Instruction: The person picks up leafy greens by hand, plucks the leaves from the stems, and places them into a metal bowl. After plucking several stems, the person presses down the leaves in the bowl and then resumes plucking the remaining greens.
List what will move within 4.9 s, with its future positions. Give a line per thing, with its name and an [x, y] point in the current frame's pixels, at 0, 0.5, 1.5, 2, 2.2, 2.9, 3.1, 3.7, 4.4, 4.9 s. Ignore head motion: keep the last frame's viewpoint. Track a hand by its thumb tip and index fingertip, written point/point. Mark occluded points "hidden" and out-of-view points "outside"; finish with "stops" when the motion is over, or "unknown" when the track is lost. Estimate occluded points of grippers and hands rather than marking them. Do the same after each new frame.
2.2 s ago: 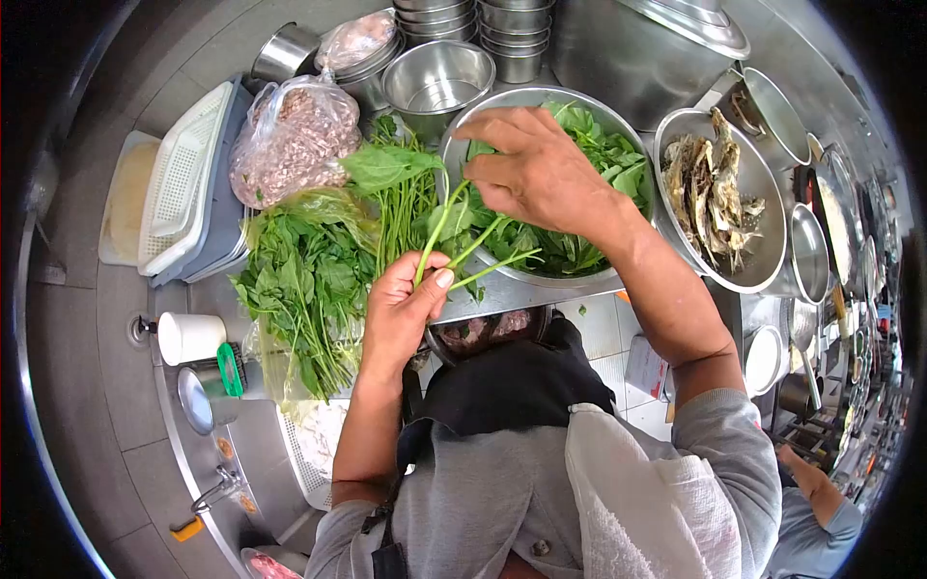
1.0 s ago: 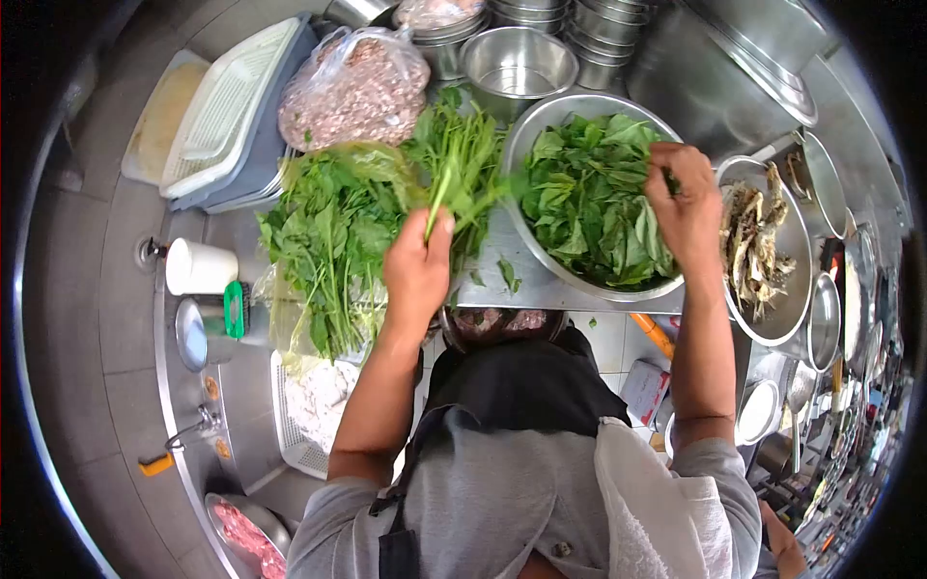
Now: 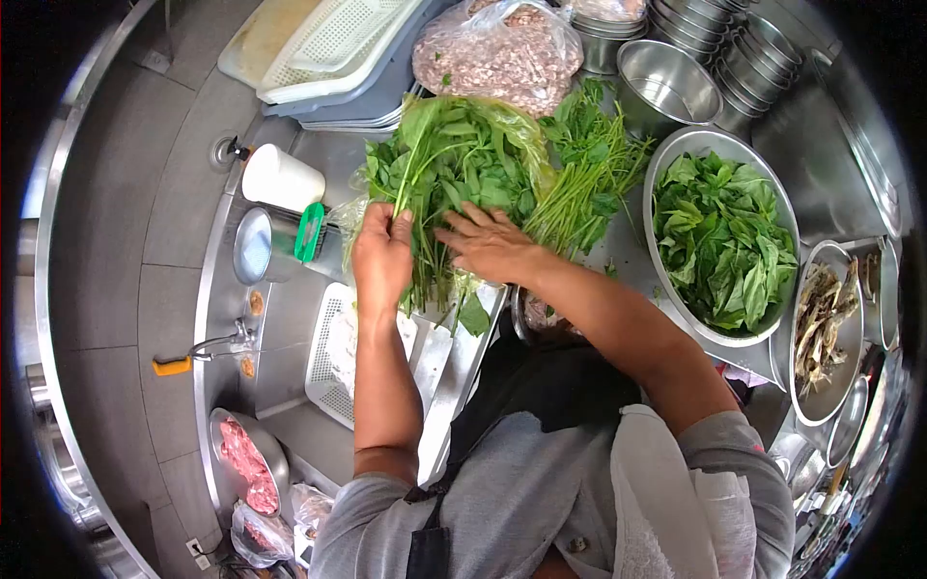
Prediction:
bunch of long leafy green stems: [406, 174] [376, 139] [469, 154] [569, 157] [579, 169] [592, 191] [605, 196] [613, 215] [637, 240] [636, 240]
left hand: [404, 214]/[397, 217] [377, 186]/[383, 188] [445, 211]/[467, 217] [519, 227]/[540, 241] [530, 231]/[552, 249] [551, 236]/[565, 250] [564, 236]/[577, 251] [579, 253]/[584, 264] [589, 288]/[586, 293] [589, 289]/[587, 294]
right hand: [465, 258]/[446, 230] [450, 201]/[450, 188] [769, 264]/[777, 245] [734, 152]/[728, 130] [716, 169]/[712, 155] [775, 213]/[777, 201] [750, 199]/[756, 181] [751, 221]/[751, 200] [774, 197]/[775, 178] [765, 205]/[757, 195]

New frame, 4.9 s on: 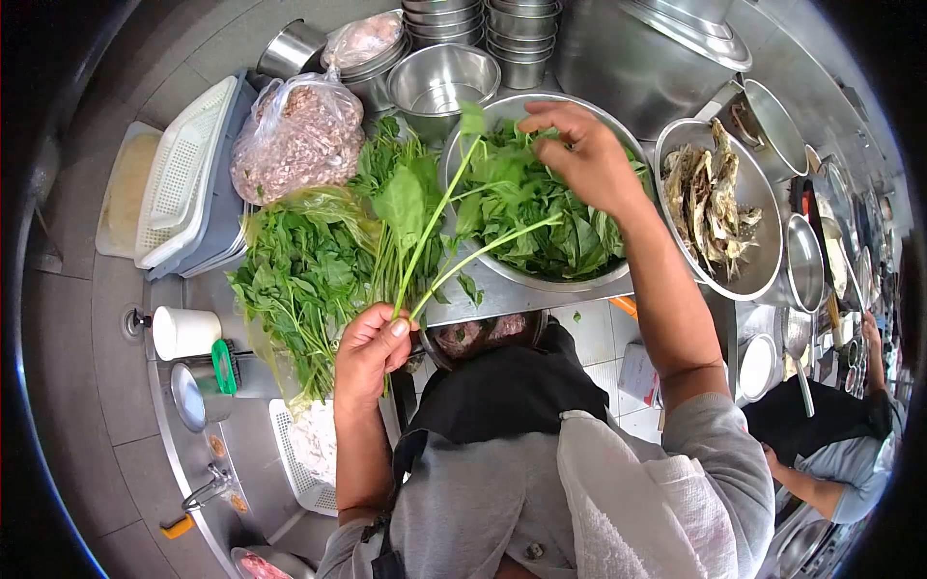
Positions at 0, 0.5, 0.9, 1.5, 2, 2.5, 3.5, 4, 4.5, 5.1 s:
bunch of long leafy green stems: [426, 255] [439, 258] [428, 265] [430, 256] [428, 236] [460, 234] [471, 227] [433, 216] [389, 227] hidden
left hand: [400, 321]/[408, 324] [414, 318]/[421, 320] [403, 315]/[406, 314] [413, 299]/[418, 305] [411, 279]/[404, 271] [441, 271]/[434, 258] [452, 260]/[448, 244] [417, 259]/[420, 243] [412, 249]/[397, 229] [296, 318]/[289, 325]
right hand: [540, 141]/[528, 137] [524, 150]/[507, 149] [553, 141]/[537, 113] [521, 187]/[515, 177] [546, 181]/[539, 157] [512, 237]/[506, 227] [557, 186]/[539, 171] [578, 156]/[578, 125] [501, 200]/[488, 162] [355, 330]/[336, 322]

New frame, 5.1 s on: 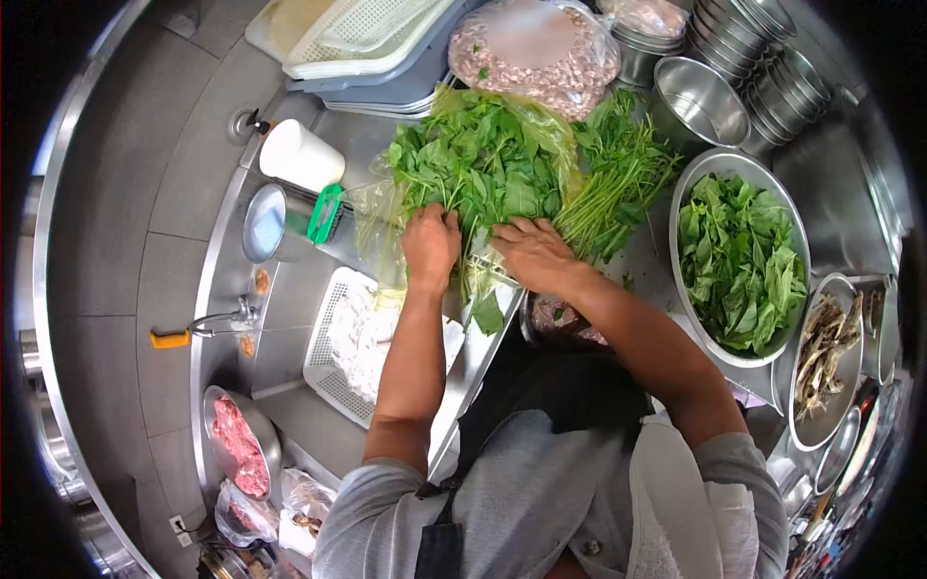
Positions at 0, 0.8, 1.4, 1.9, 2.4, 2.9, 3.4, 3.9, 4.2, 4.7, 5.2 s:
short branching leafy green sprig: [435, 203] [626, 215] [739, 267] [726, 268] [724, 271] [717, 282] [717, 298] [598, 199] hidden hidden hidden
bunch of three leafy green stems: hidden hidden hidden hidden hidden hidden hidden hidden [448, 220] [410, 174] [475, 155]
left hand: [452, 213]/[440, 214] [613, 226]/[607, 222] [731, 258]/[726, 266] [724, 261]/[717, 268] [724, 267]/[720, 270] [719, 281]/[712, 285] [716, 294]/[710, 295] [596, 216]/[589, 195] [468, 243]/[454, 245] [417, 195]/[415, 202] [475, 183]/[474, 173]
right hand: [512, 261]/[495, 242] [682, 223]/[684, 209] [777, 290]/[777, 277] [790, 284]/[790, 276] [764, 288]/[764, 285] [766, 297]/[769, 274] [764, 291]/[767, 285] [744, 267]/[747, 242] [547, 260]/[531, 247] [503, 240]/[488, 226] [542, 162]/[540, 136]

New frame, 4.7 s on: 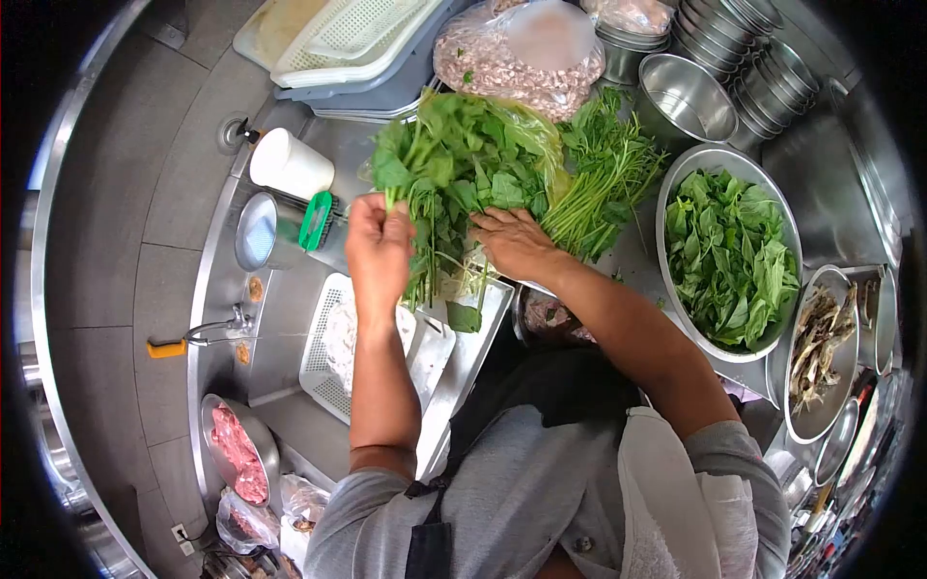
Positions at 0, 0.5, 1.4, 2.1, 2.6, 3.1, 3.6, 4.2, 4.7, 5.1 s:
bunch of three leafy green stems: [394, 181] [457, 160] [536, 152] [579, 166] [626, 194] [655, 210] [640, 204] [638, 213] [647, 208] [647, 210]
left hand: [401, 202]/[399, 208] [458, 188]/[456, 178] [520, 186]/[516, 174] [564, 217]/[556, 196] [608, 235]/[599, 212] [637, 242]/[632, 220] [612, 226]/[611, 208] [595, 239]/[596, 221] [611, 233]/[607, 216] [615, 235]/[612, 217]
right hand: [490, 243]/[475, 229] [523, 165]/[520, 139] [695, 208]/[693, 185] [745, 249]/[750, 221] [648, 218]/[645, 204] [671, 250]/[667, 231] [756, 285]/[760, 267] [751, 222]/[752, 206] [786, 229]/[778, 218] [744, 222]/[736, 216]

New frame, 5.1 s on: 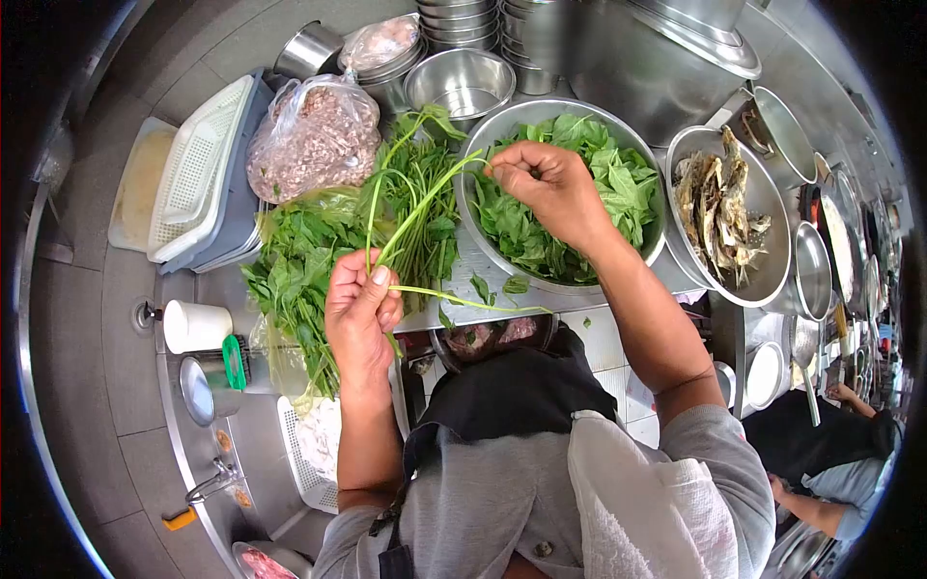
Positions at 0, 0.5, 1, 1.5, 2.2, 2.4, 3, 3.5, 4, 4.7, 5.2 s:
bunch of three leafy green stems: [400, 229] [403, 234] [405, 240] [424, 245] [418, 253] [421, 256] [393, 250] [384, 220] hidden hidden hidden
green stem with broad leaves: hidden hidden hidden hidden hidden hidden hidden hidden [272, 312] [233, 276] [328, 212]
right hand: [499, 170]/[492, 171] [483, 184]/[472, 183] [531, 178]/[525, 177] [502, 217]/[481, 200] [573, 146]/[560, 124] [517, 155]/[498, 135] [521, 176]/[518, 172] [586, 130]/[580, 111] [416, 281]/[396, 268] [375, 309]/[359, 300] [365, 225]/[353, 218]

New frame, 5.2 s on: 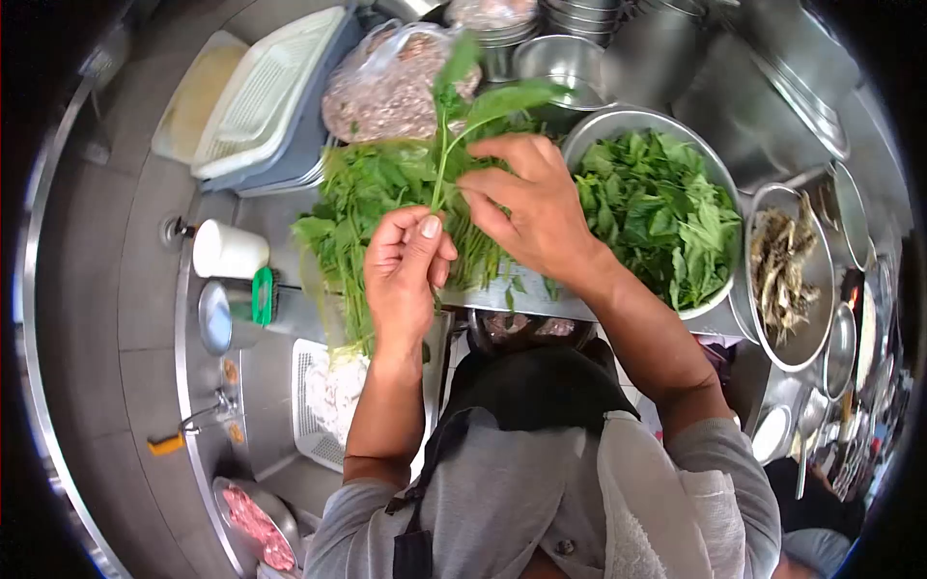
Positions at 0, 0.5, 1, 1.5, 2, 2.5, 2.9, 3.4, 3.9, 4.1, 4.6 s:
green stem with broad leaves: [442, 166] [584, 231] [592, 250] [595, 252] [586, 227] [590, 232] [512, 183] hidden hidden hidden hidden
thin leafy green stem: hidden hidden hidden hidden hidden hidden hidden [324, 244] [310, 226] [317, 236] [287, 180]
left hand: [430, 217]/[439, 212] [560, 256]/[553, 241] [573, 266]/[570, 252] [574, 263]/[571, 249] [570, 245]/[564, 234] [575, 247]/[572, 236] [524, 201]/[519, 187] [347, 252]/[332, 253] [311, 236]/[317, 230] [342, 239]/[333, 242] [304, 218]/[313, 231]
right hand: [481, 192]/[473, 182] [658, 214]/[646, 192] [672, 214]/[672, 206] [645, 254]/[635, 241] [654, 225]/[646, 212] [635, 224]/[629, 218] [628, 216]/[621, 179] [631, 192]/[629, 160] [575, 197]/[567, 154] [553, 226]/[543, 187] [563, 250]/[555, 219]

